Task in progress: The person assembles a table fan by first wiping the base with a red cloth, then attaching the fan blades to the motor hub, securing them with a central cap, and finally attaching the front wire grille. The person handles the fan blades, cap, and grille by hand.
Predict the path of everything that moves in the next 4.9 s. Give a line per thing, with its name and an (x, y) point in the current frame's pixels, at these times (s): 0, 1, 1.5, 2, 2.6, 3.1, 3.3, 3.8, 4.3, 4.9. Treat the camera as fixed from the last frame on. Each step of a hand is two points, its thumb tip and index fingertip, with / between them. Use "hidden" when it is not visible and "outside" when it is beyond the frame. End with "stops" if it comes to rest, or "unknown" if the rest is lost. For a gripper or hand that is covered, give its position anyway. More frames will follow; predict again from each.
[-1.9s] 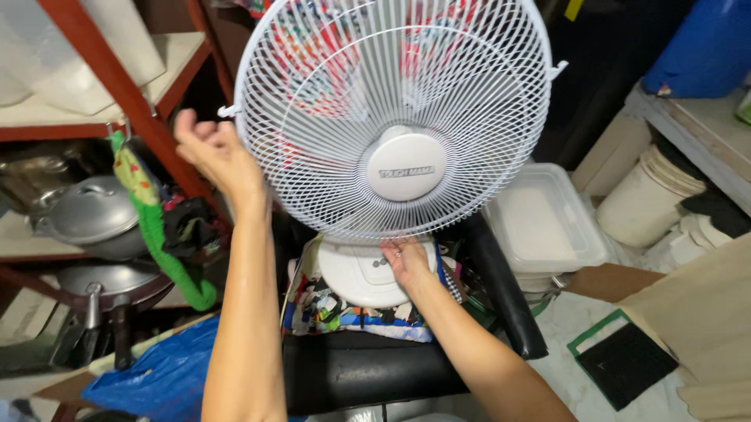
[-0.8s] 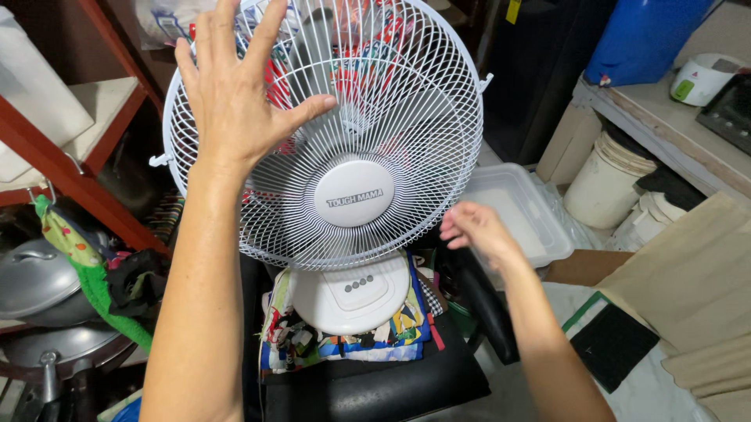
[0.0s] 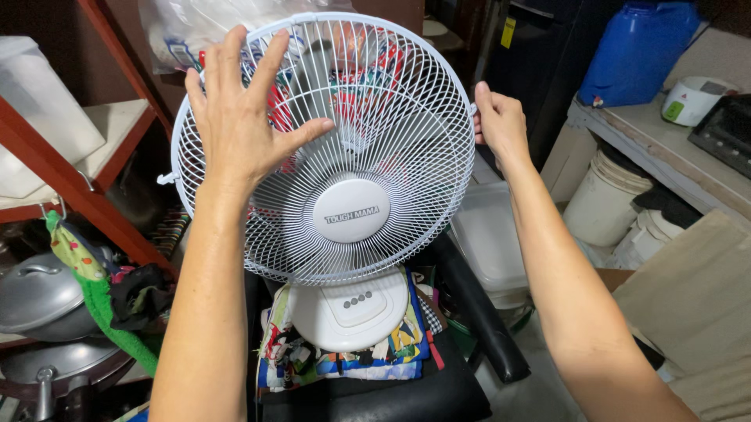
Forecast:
left hand: (334, 133)/(282, 37) (337, 136)/(286, 40) (334, 138)/(284, 42) (336, 136)/(283, 40) (191, 167)/(137, 164) (186, 171)/(154, 164) (186, 172)/(153, 163) (180, 171)/(148, 163) (177, 166)/(144, 158) (197, 169)/(164, 163)
right hand: (480, 85)/(470, 115) (484, 92)/(475, 120) (485, 97)/(476, 120) (482, 96)/(473, 115) (483, 129)/(478, 115) (480, 126)/(478, 109) (479, 123)/(477, 107) (480, 121)/(476, 108) (479, 115)/(477, 102) (483, 120)/(479, 110)

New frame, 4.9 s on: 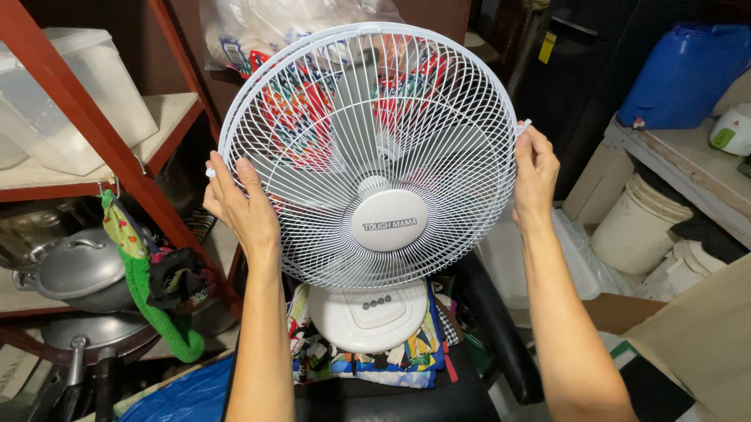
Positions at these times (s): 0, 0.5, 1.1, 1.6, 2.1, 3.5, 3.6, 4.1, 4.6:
left hand: (246, 162)/(215, 154) (244, 151)/(213, 144) (245, 157)/(214, 147) (244, 160)/(214, 148) (253, 153)/(226, 138) (368, 27)/(358, 22) (367, 24)/(355, 16) (350, 25)/(352, 23) (336, 26)/(340, 23)

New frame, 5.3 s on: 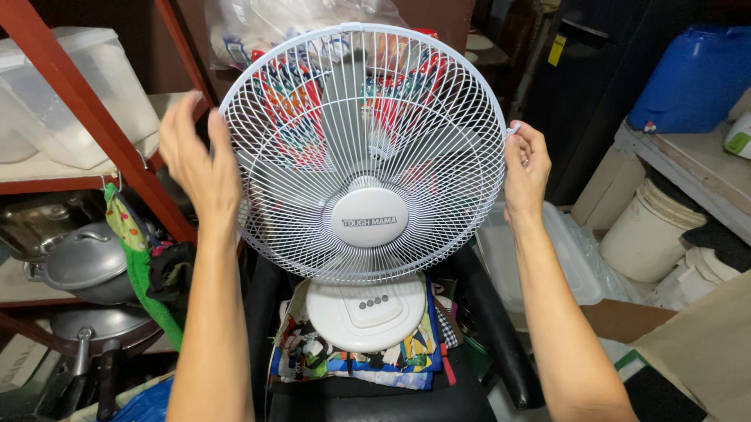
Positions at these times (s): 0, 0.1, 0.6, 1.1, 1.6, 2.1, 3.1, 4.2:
left hand: (216, 119)/(196, 100) (226, 142)/(203, 128) (230, 145)/(204, 134) (231, 139)/(201, 128) (231, 141)/(201, 133) (233, 132)/(196, 128) (243, 138)/(203, 133) (246, 232)/(242, 223)
right hand: (508, 136)/(511, 124) (508, 138)/(510, 127) (510, 137)/(513, 126) (514, 136)/(517, 122) (517, 136)/(521, 121) (525, 125)/(528, 110) (514, 127)/(517, 114) (511, 145)/(503, 135)

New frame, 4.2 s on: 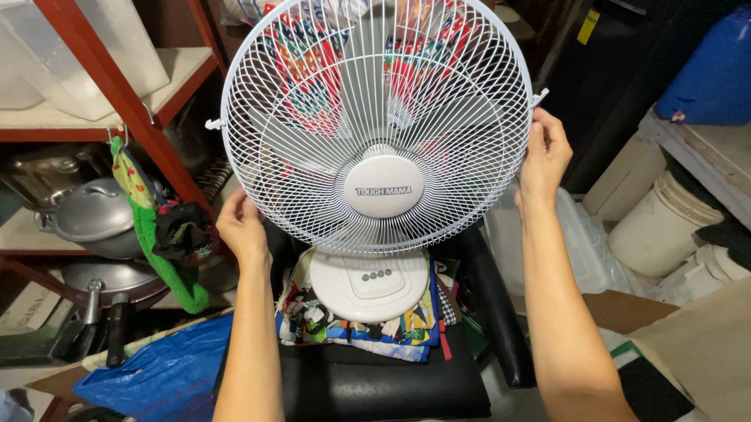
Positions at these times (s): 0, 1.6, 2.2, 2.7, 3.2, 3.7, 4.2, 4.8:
right hand: (536, 121)/(529, 111) (538, 132)/(529, 133) (538, 124)/(546, 103) (535, 118)/(543, 95) (534, 113)/(539, 91) (536, 114)/(536, 92) (568, 7)/(490, 33) (535, 10)/(468, 61)

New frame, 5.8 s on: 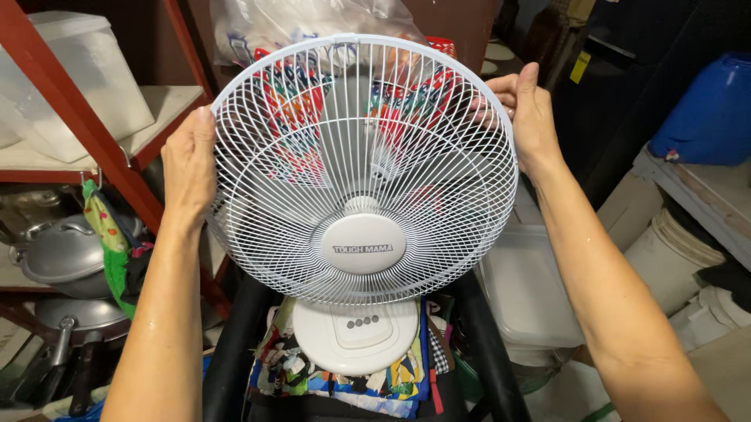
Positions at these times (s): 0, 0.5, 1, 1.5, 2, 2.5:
white wire front fan grille: (363, 171) (351, 178) (346, 179) (341, 174) (337, 168) (338, 164)
white table fan with gray blades: (356, 324) (314, 348) (284, 354) (270, 346) (262, 335) (257, 326)
left hand: (203, 110)/(224, 121) (187, 119)/(218, 121) (170, 131)/(220, 144) (208, 156)/(228, 164) (213, 163)/(231, 169) (218, 142)/(239, 158)
right hand: (536, 63)/(481, 90) (371, 100)/(390, 45) (338, 74)/(357, 34) (323, 69)/(341, 35) (319, 60)/(342, 17) (329, 57)/(342, 29)

